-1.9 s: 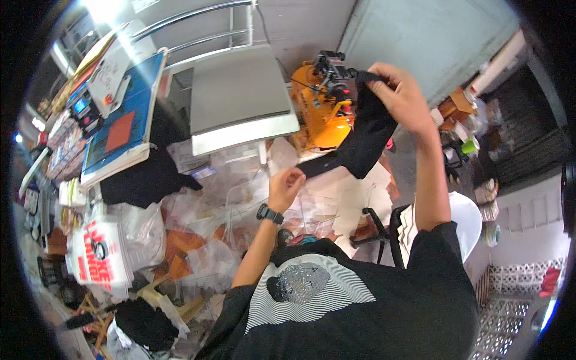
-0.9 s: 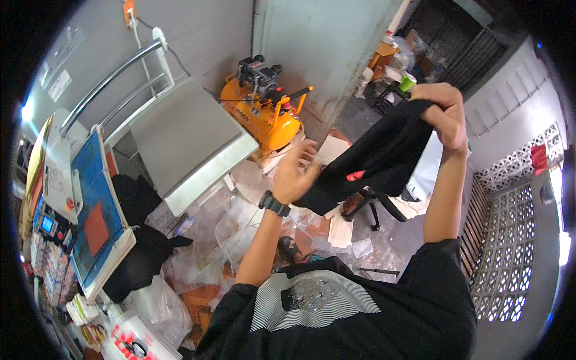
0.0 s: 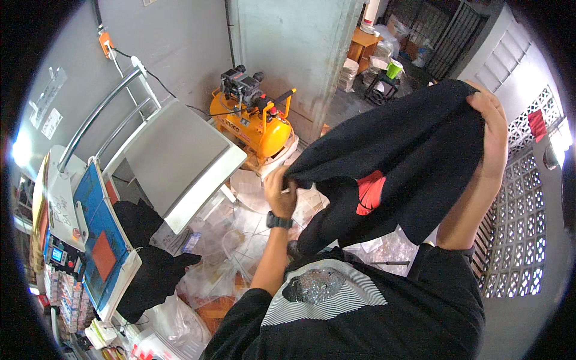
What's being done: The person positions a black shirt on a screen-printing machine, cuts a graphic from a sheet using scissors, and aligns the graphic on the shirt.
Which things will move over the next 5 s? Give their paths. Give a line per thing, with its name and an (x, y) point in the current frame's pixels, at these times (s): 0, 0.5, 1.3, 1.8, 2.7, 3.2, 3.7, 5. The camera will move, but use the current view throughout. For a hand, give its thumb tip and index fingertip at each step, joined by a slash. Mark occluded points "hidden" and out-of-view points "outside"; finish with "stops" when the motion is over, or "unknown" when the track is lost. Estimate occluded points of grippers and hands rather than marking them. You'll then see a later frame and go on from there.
black T-shirt with #FREEMARTIN print: (387, 162) (328, 179) (237, 203) (180, 160) (179, 151) stops
blue and white heat press head: (85, 229) (85, 229) (85, 229) (85, 229) (85, 229) (85, 229) (93, 228) (117, 196)
left hand: (289, 179)/(287, 167) (178, 221)/(177, 213) (143, 295)/(149, 301) (115, 164)/(113, 173) (127, 149)/(124, 146) (226, 270)/(226, 268) (252, 316)/(253, 316) (240, 327)/(243, 326)
right hand: (471, 92)/(456, 80) (431, 96)/(420, 94) (315, 100)/(314, 104) (200, 85)/(206, 86) (195, 85)/(198, 81) (181, 224)/(175, 223) (99, 286)/(88, 277) (110, 225)/(118, 215)

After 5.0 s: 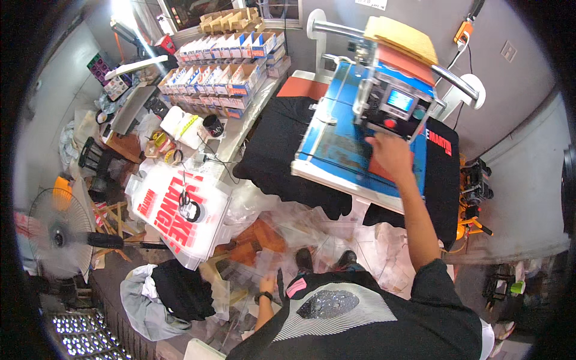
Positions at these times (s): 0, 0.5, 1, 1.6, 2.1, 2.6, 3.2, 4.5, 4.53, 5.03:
plain black T-shirt: (279, 153) (279, 153) (279, 153) (306, 155) (317, 172) (313, 171) (313, 158) (293, 136) (297, 131) (316, 146)
blue and white heat press head: (373, 121) (417, 144) (433, 137) stops
left hand: (275, 277)/(275, 279) (279, 256)/(275, 260) (294, 231)/(289, 236) (314, 140)/(315, 140) (327, 121)/(324, 114) (213, 143)/(207, 145) (286, 101)/(280, 97) (211, 73)/(204, 78) (222, 68)/(214, 72) (290, 76)/(281, 76)
right hand: (368, 140)/(378, 144) (426, 172)/(428, 168) (438, 173)/(479, 157) (353, 120)/(355, 110) (345, 161)/(345, 155) (361, 123)/(364, 124) (368, 115)/(373, 116) (406, 109)/(411, 114) (403, 102)/(408, 107) (380, 99)/(383, 106)

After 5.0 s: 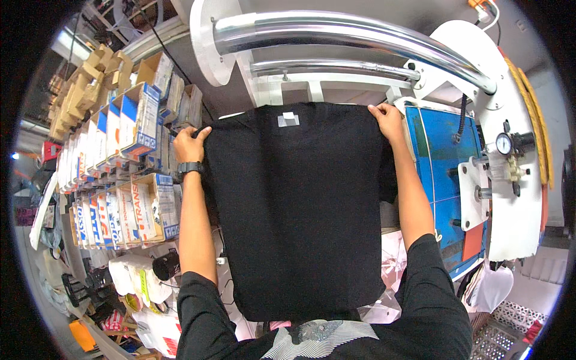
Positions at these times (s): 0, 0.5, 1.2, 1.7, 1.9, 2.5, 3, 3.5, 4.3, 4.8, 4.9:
plain black T-shirt: (299, 209) (300, 204) (304, 216) (307, 255) (306, 258) (313, 247) (305, 220) (298, 212) (296, 209) (297, 213) (302, 216)
left hand: (209, 127)/(194, 131) (233, 117)/(226, 111) (215, 280)/(231, 272) (224, 313)/(227, 311) (224, 313)/(224, 309) (221, 310)/(214, 302) (225, 282)/(218, 272) (206, 191)/(210, 183) (194, 199)/(203, 194) (235, 307)/(246, 300) (236, 310)/(242, 305)
right hand: (369, 106)/(375, 113) (349, 105)/(354, 100) (386, 263)/(372, 264) (387, 296)/(388, 296) (388, 299)/(389, 301) (382, 297)/(381, 293) (384, 267)/(384, 263) (391, 160)/(375, 162) (384, 164)/(377, 173) (380, 278)/(372, 278) (383, 283)/(375, 282)

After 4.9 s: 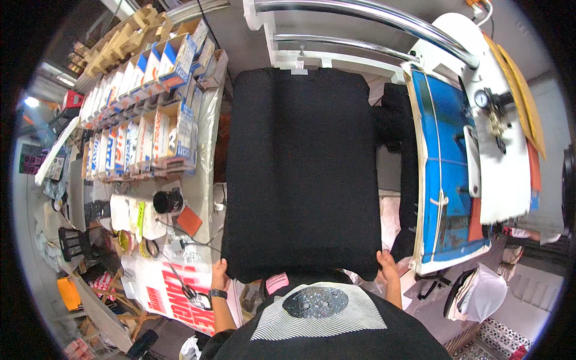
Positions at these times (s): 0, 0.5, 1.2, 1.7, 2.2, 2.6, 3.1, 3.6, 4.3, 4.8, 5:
plain black T-shirt: (301, 173) (299, 187) (298, 167) (299, 167) (303, 168) (303, 172) (295, 174) (300, 172) (300, 187) (301, 162) (301, 162)
left hand: (224, 261)/(231, 258) (212, 265)/(214, 266) (292, 159)/(292, 150) (289, 98)/(290, 89) (279, 101)/(275, 87) (274, 108)/(272, 90) (254, 166)/(249, 145) (222, 249)/(232, 243) (210, 268)/(213, 268) (220, 261)/(216, 255) (215, 205)/(216, 203)
right hand: (375, 253)/(367, 252) (377, 273)/(379, 277) (319, 170)/(318, 165) (309, 96)/(312, 89) (308, 105)/(316, 84) (330, 111)/(344, 93) (337, 160)/(354, 141) (370, 251)/(361, 247) (376, 273)/(377, 271) (377, 266)/(379, 259) (374, 217)/(376, 218)

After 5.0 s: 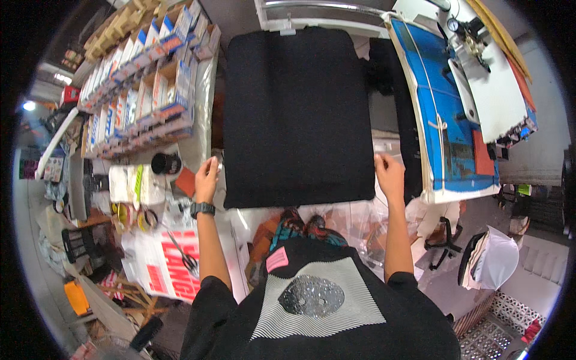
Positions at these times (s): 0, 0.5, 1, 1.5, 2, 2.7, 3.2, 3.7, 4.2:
plain black T-shirt: (297, 119) (298, 128) (298, 129) (292, 130) (293, 125) (297, 116) (296, 117) (294, 118) (292, 120)
left hand: (214, 161)/(215, 163) (204, 105)/(203, 100) (209, 91)/(208, 96) (202, 96)/(205, 100) (201, 98)/(205, 102) (267, 56)/(265, 49) (241, 56)/(240, 50) (214, 78)/(222, 82) (210, 78)/(214, 86)
right hand: (376, 156)/(378, 160) (388, 72)/(379, 77) (381, 77)/(380, 81) (373, 79)/(374, 82) (371, 75)/(372, 79) (313, 50)/(318, 46) (353, 49)/(357, 49) (364, 61)/(363, 68) (362, 61)/(363, 69)

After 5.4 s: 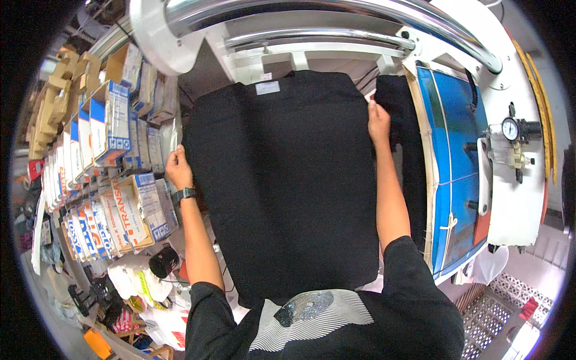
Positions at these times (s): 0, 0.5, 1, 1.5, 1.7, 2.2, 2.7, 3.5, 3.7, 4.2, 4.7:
plain black T-shirt: (286, 184) (283, 185) (288, 188) (292, 200) (297, 192) (300, 238) (304, 245) (298, 213) (298, 213) (294, 194) (288, 190)
left hand: (178, 146)/(183, 156) (177, 146)/(182, 155) (238, 126)/(233, 112) (210, 231)/(204, 219) (225, 277)/(240, 270) (231, 302)/(234, 300) (227, 298)/(226, 295) (215, 267)/(212, 260) (200, 227)/(208, 218) (200, 181)/(213, 178) (197, 186)/(205, 187)
right hand: (372, 102)/(367, 108) (372, 100)/(369, 110) (308, 107)/(310, 101) (378, 203)/(380, 190) (377, 245)/(366, 244) (385, 269)/(384, 265) (390, 271)/(391, 269) (384, 236)/(384, 229) (373, 186)/(366, 184) (369, 146)/(361, 148) (368, 146)/(360, 151)

